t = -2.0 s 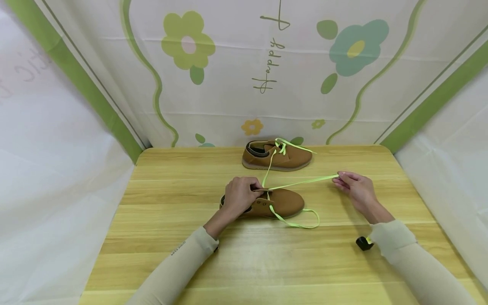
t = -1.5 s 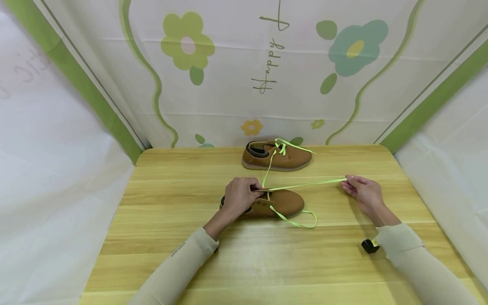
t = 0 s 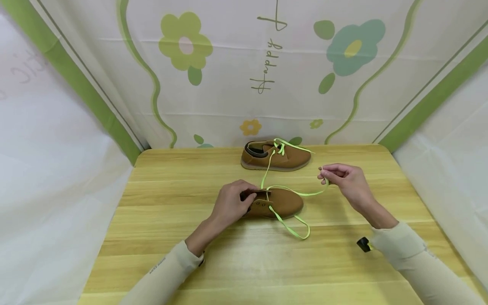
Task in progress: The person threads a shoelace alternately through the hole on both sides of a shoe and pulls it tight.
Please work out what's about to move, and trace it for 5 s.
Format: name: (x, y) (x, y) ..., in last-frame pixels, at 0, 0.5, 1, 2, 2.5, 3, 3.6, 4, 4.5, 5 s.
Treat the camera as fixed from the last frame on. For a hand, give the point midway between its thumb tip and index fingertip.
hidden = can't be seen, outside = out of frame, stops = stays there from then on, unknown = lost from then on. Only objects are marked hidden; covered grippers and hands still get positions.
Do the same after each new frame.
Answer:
neon green shoelace: (273, 208) (274, 210) (276, 212) (280, 216) (279, 217) (278, 217) stops
left hand: (257, 194) (261, 205) (260, 203) (259, 203) (258, 204) (258, 206) (259, 210) stops
right hand: (322, 172) (306, 182) (287, 199) (272, 212) (268, 212) (266, 209) (264, 208) stops

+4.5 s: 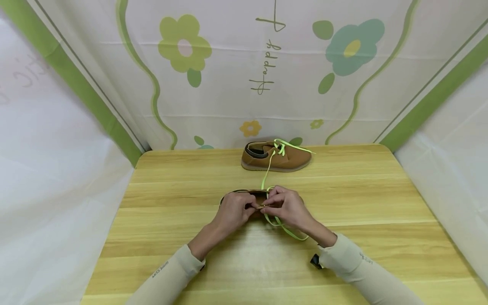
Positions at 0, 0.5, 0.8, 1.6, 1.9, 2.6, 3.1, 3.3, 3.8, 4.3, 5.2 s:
neon green shoelace: (275, 219) (275, 219) (276, 215) (276, 205) (275, 202) (273, 203) (273, 202) (273, 202) (272, 202) (273, 202) (271, 214)
right hand: (262, 211) (261, 210) (268, 201) (301, 179) (309, 175) (328, 171) (338, 172) (339, 172) (342, 173) (331, 169) (270, 215)

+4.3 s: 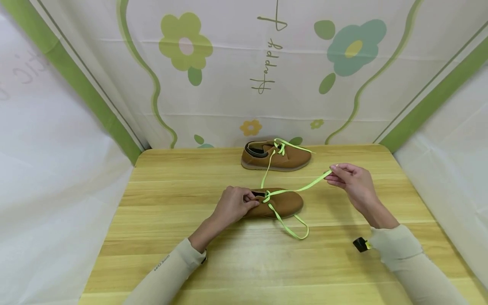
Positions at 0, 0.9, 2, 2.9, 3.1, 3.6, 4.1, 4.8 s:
neon green shoelace: (272, 202) (271, 213) stops
left hand: (257, 206) (257, 205) (257, 205) (258, 205) (258, 205) (255, 194) stops
right hand: (331, 169) (270, 214) (250, 247) (256, 239) (266, 228) (294, 211) (301, 221) (304, 221)

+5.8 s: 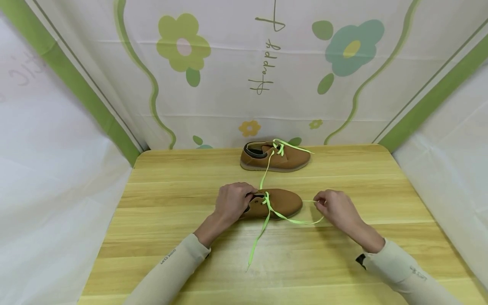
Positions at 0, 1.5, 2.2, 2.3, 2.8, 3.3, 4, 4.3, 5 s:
right hand: (317, 204) (272, 186) (265, 192) (265, 193) (263, 194) (261, 190) (260, 193) (257, 193) (267, 187)

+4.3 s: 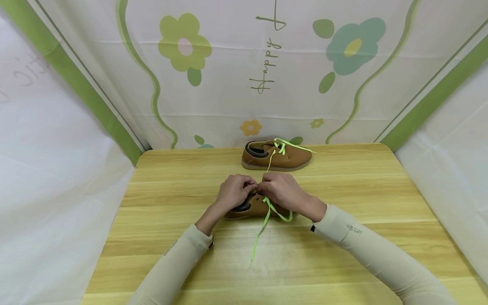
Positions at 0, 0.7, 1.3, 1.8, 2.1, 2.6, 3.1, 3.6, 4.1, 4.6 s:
neon green shoelace: (270, 208) (270, 206) (269, 202) stops
left hand: (257, 188) (258, 188) (259, 192) (259, 193) (260, 194) (259, 193) (259, 194) (259, 195) (257, 194) (254, 205)
right hand: (259, 192) (269, 186) (288, 177) (300, 166) (317, 154) (332, 155) (332, 159) (321, 161) (313, 166) (303, 172)

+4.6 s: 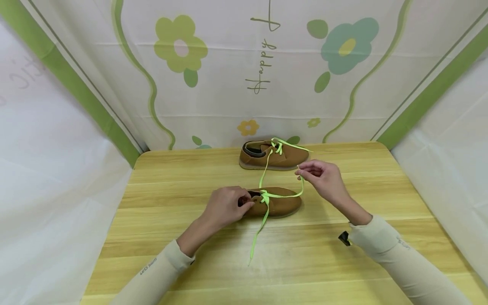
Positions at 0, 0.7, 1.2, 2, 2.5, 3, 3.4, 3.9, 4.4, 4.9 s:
neon green shoelace: (266, 198) (267, 201) (267, 202) (266, 214) (266, 217) (266, 219) (267, 219) (267, 220) (266, 201) (266, 200)
right hand: (299, 171) (280, 184) (271, 189) (260, 197) (259, 200) (260, 200) (257, 205) (256, 205) (274, 200) (296, 190)

